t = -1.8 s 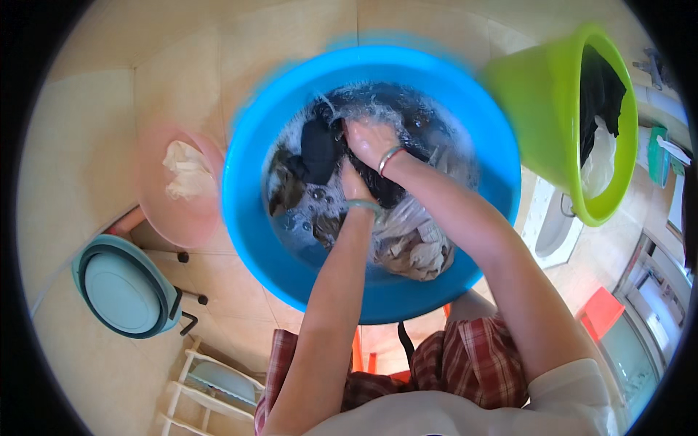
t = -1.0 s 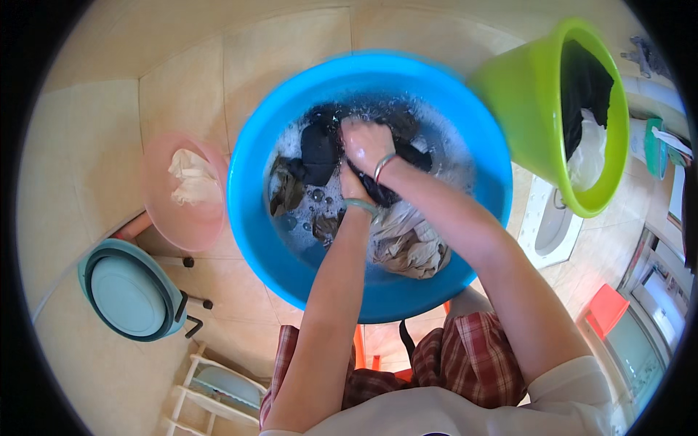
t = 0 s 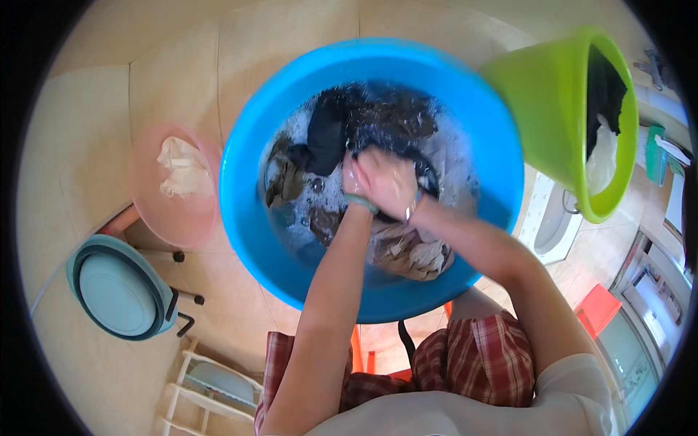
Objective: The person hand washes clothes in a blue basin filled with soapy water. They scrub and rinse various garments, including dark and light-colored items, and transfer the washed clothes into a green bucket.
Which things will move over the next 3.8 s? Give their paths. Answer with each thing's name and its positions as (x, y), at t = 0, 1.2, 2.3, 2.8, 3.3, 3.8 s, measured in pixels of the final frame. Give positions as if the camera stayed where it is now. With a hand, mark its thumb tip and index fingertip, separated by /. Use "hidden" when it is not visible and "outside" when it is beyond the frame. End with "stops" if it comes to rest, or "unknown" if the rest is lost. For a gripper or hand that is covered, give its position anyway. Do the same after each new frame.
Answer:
black garment: (362, 150) (402, 151) (403, 207) (412, 206) (412, 233) (435, 261)
left hand: (348, 150)/(369, 141) (372, 169)/(355, 127) (355, 222)/(411, 209) (435, 241)/(384, 172) (365, 226)/(394, 212) (357, 215)/(412, 223)
right hand: (356, 165)/(370, 169) (443, 160)/(454, 144) (436, 161)/(415, 147) (398, 161)/(407, 140) (506, 172)/(434, 130) (451, 311)/(461, 294)

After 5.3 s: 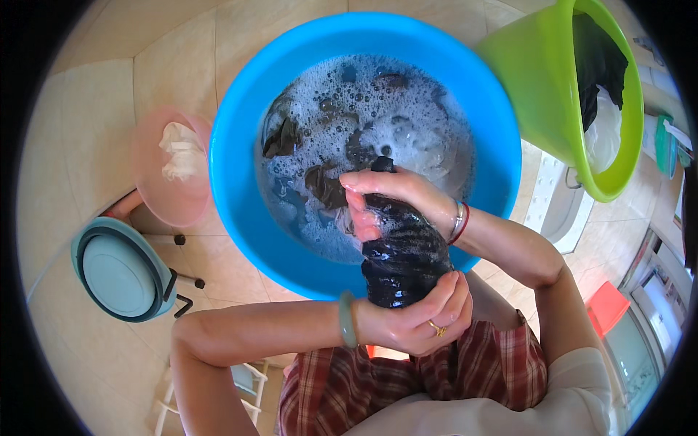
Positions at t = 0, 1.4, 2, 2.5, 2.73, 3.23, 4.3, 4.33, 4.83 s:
black garment: (401, 249) (374, 190) (620, 221) (655, 141) (666, 174) (607, 79) (591, 82) stops
dark olive garment: (305, 163) (305, 163) (305, 163) (305, 163) (305, 163) (305, 163) (322, 165) (317, 168) (324, 159)
left hand: (451, 309)/(449, 291) (284, 162)/(335, 160) (620, 170)/(577, 100) unknown
right hand: (348, 176)/(361, 205) (444, 155)/(423, 125) (610, 232)/(570, 142) (653, 164)/(653, 145) (677, 199)/(680, 176) (583, 128)/(596, 96) (407, 161)/(401, 144) (408, 158)/(403, 143) (363, 139)/(363, 102)

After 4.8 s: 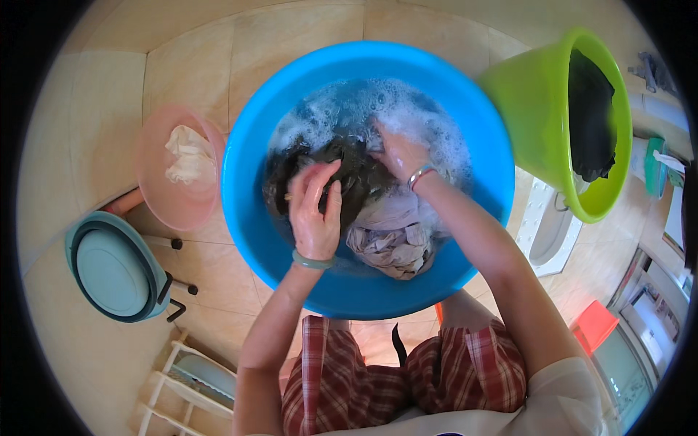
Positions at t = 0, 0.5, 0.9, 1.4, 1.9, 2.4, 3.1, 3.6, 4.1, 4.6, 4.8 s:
dark olive garment: (340, 177) (352, 176) (357, 168) (365, 173) (360, 172) (361, 181) (356, 171) (371, 176) (396, 179) (391, 186) (362, 197)
left hand: (335, 182)/(324, 157) (326, 159)/(329, 140) (353, 167)/(347, 153) (369, 227)/(366, 185) (297, 169)/(289, 153) (313, 182)/(301, 166) (400, 218)/(368, 175) (424, 250)/(428, 215) (440, 262)/(447, 221) (373, 217)/(357, 178) (303, 187)/(320, 178)
right hand: (370, 159)/(372, 123) (304, 278)/(307, 263) (385, 171)/(391, 171) (386, 184)/(381, 167) (432, 211)/(426, 164) (402, 240)/(392, 221) (385, 211)/(382, 191) (383, 206)/(378, 195) (379, 181)/(378, 172) (408, 206)/(413, 201) (437, 219)/(459, 221)

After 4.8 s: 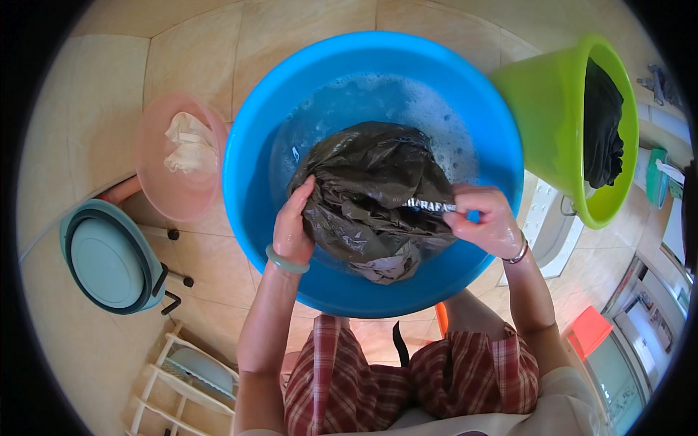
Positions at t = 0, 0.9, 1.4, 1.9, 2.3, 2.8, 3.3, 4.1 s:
dark olive garment: (371, 191) (357, 201) (372, 200) (365, 187) (361, 182) (378, 169) stops
left hand: (310, 178)/(327, 169) (336, 213)/(350, 190) (318, 221)/(325, 196) (330, 228)/(301, 184) (358, 244)/(351, 194) (289, 254)/(289, 201) (134, 433)/(123, 383) outside
right hand: (446, 218)/(468, 222) (402, 206)/(399, 190) (478, 185)/(468, 176) (416, 183)/(428, 125) (372, 214)/(363, 163) (326, 171)/(350, 149) (103, 425)/(110, 393) unknown

